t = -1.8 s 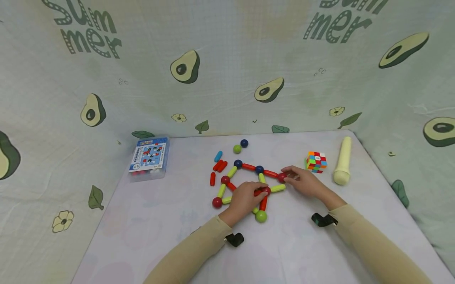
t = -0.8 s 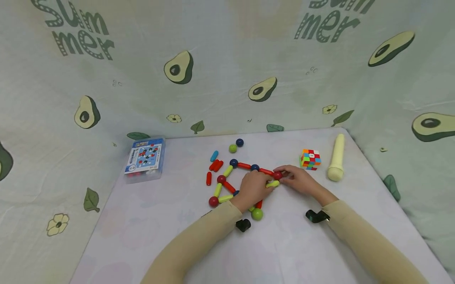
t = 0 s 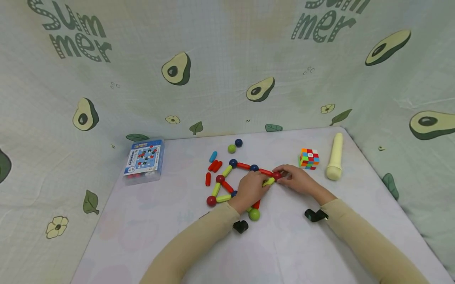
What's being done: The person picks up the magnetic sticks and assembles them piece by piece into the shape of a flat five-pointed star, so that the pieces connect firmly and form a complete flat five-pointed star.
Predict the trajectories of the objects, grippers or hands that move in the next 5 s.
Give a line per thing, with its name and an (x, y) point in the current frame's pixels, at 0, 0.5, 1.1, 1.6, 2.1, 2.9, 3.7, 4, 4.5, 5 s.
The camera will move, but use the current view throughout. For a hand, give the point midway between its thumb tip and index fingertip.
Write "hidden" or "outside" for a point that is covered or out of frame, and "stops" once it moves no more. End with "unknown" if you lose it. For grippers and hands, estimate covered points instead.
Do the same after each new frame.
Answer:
magnetic stick and ball star frame: (242, 183) (242, 183) (244, 181) (252, 185) (253, 186) (254, 180) stops
lime green magnetic stick: (269, 181) (269, 181) (268, 172) (267, 164) (262, 162) (267, 159) stops
red magnetic stick: (208, 179) (208, 179) (208, 179) (208, 179) (208, 179) (208, 179) (211, 180) (222, 190) (237, 198) (236, 195)
left hand: (272, 186) (256, 185) (226, 183) (243, 203) (235, 186) (234, 180) (210, 184) (223, 194) (239, 201) (237, 200)
right hand: (278, 178) (278, 175) (263, 191) (272, 177) (259, 186) (247, 199) stops

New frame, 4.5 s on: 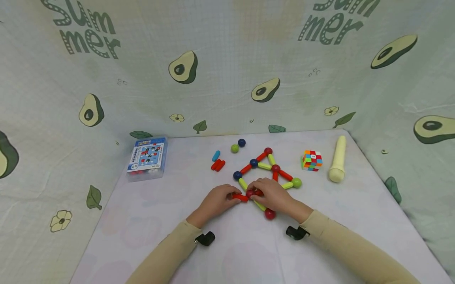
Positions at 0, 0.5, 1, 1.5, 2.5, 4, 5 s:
red magnetic stick: (220, 166) (220, 166) (220, 166) (220, 165) (227, 179) (232, 183) (232, 185)
left hand: (242, 201) (240, 199) (242, 199) (222, 174) (226, 184) (231, 187) (231, 168)

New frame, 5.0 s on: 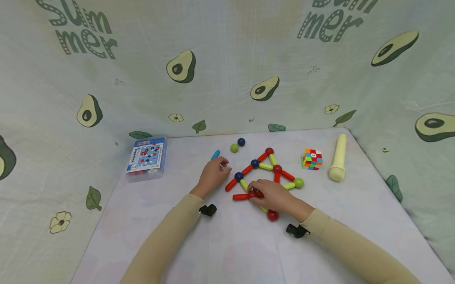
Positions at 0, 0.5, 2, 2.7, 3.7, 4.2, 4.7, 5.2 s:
lime green magnetic stick: (274, 159) (274, 159) (274, 159) (274, 159) (274, 159) (271, 161) (263, 159) (262, 158)
red magnetic stick: (240, 197) (240, 197) (240, 197) (240, 197) (240, 197) (239, 197) (243, 205) (249, 206)
red magnetic stick: (231, 185) (231, 185) (231, 185) (231, 185) (231, 185) (232, 187) (233, 196) (237, 198)
lime green magnetic ball: (235, 148) (235, 148) (221, 171) (218, 191) (227, 195) (227, 198) (231, 209) (236, 211)
left hand: (230, 168) (233, 150) (224, 173) (221, 194) (228, 198) (230, 194) (236, 185) (237, 186)

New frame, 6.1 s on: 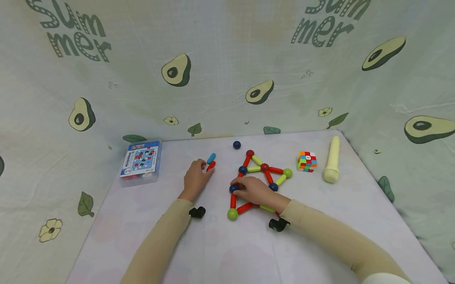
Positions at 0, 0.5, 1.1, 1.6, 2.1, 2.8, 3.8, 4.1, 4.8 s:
red magnetic stick: (210, 166) (214, 177) (226, 187) stops
light blue magnetic stick: (211, 159) (211, 159) (211, 159) (211, 159) (211, 159) (215, 160) (232, 172) stops
left hand: (210, 169) (214, 180) (225, 187) (227, 181) (215, 171) (215, 161) (230, 172) (231, 173) (227, 168)
right hand: (233, 191) (235, 194) (236, 193) (236, 193) (236, 193) (237, 193) (236, 196) (236, 196) (238, 175)

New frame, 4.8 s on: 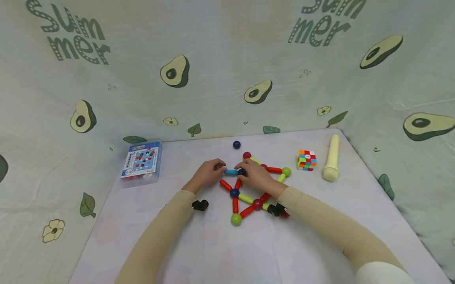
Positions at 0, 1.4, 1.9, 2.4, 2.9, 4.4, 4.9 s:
dark blue magnetic ball: (237, 145) (237, 145) (237, 145) (235, 146) (225, 156) (220, 174) (221, 177)
left hand: (227, 168) (226, 162) (229, 152) (238, 148) (230, 158) (221, 173) (221, 176)
right hand: (238, 175) (235, 173) (240, 174) (240, 174) (240, 174) (235, 179) (227, 189)

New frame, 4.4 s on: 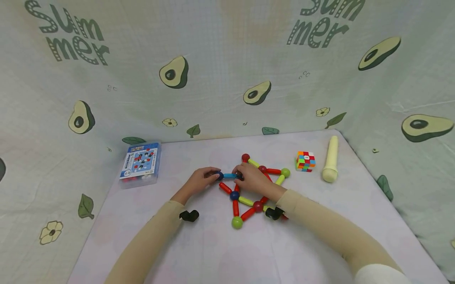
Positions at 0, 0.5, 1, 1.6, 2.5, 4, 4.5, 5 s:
magnetic stick and ball star frame: (254, 187) (254, 187) (254, 188) (255, 188) (247, 185) (241, 184) stops
red magnetic stick: (247, 215) (247, 215) (247, 215) (247, 215) (236, 211) (229, 208) stops
red magnetic stick: (235, 208) (235, 208) (235, 208) (235, 208) (226, 205) (219, 201) stops
lime green magnetic ball: (237, 222) (237, 222) (237, 222) (237, 222) (225, 218) (218, 214) stops
left hand: (220, 175) (220, 177) (220, 178) (220, 179) (231, 187) (232, 173) stops
right hand: (234, 180) (226, 190) (232, 182) (249, 176) (266, 185) (255, 178) (256, 181) (261, 190)

